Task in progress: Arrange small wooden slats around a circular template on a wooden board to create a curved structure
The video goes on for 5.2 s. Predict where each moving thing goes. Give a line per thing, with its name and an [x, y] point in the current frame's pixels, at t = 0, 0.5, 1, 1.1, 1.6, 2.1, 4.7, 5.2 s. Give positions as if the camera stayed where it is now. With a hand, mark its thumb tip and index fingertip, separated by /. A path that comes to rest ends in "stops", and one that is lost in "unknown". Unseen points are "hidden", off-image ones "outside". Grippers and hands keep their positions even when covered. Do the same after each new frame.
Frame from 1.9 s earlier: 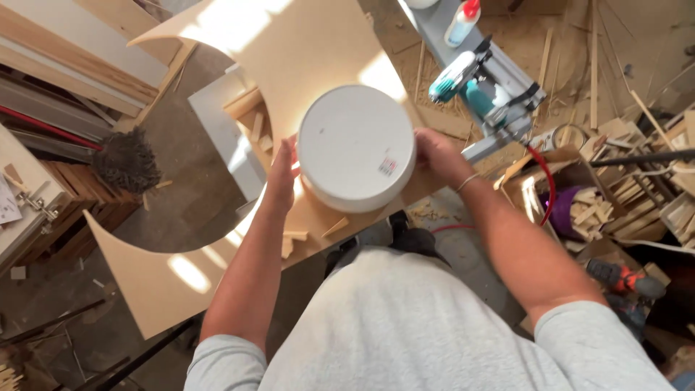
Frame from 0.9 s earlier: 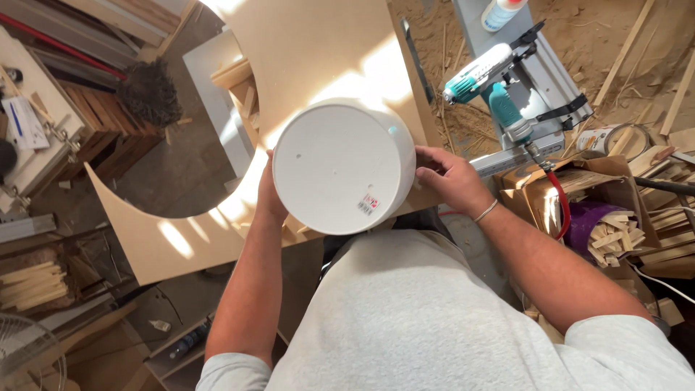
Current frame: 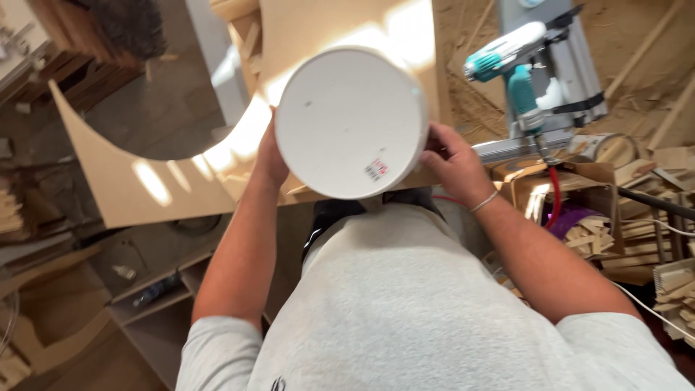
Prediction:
white plastic bucket: [351, 123] [351, 123] [361, 119] [360, 121] [357, 123] [357, 123] hidden [352, 155]
small wooden slat: [299, 190] [299, 190] [299, 190] [299, 190] [306, 190] [331, 201] [379, 191] [374, 193]
left hand: [302, 88]/[327, 77] [303, 91]/[318, 87] [277, 127]/[289, 129] [281, 127]/[292, 129] [312, 200]/[301, 177] [326, 213]/[320, 211] unknown
right hand: [419, 154]/[425, 124] [419, 158]/[428, 125] [425, 158]/[435, 128] [426, 158]/[435, 128] [426, 177]/[428, 173] [336, 225]/[337, 205] [374, 197]/[381, 205] [364, 195]/[374, 201]

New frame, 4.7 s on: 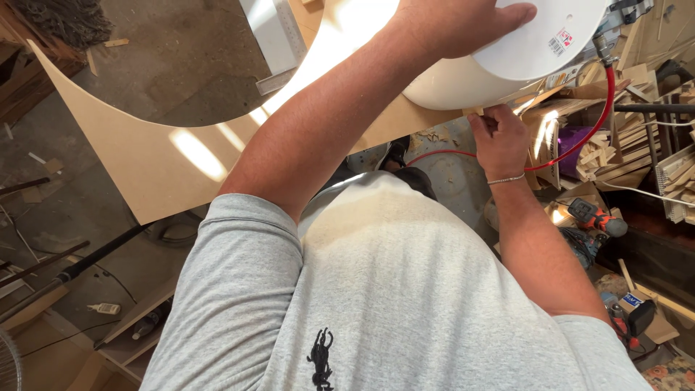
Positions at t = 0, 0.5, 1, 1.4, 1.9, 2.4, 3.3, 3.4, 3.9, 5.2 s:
white plastic bucket: hidden [512, 40] [549, 1] outside outside outside outside outside outside [623, 0]
small wooden slat: [474, 112] [482, 112] [572, 18] [573, 1] [553, 4] [559, 4] [549, 9] [560, 9] [549, 12] [664, 11]
right hand: [473, 117]/[485, 123] [473, 113]/[481, 119] [547, 22]/[546, 17] [538, 10]/[532, 3] [529, 17]/[528, 7] [532, 17]/[529, 7] [528, 18]/[525, 13] [539, 15]/[528, 13] [525, 21]/[524, 13] [600, 23]/[603, 19]

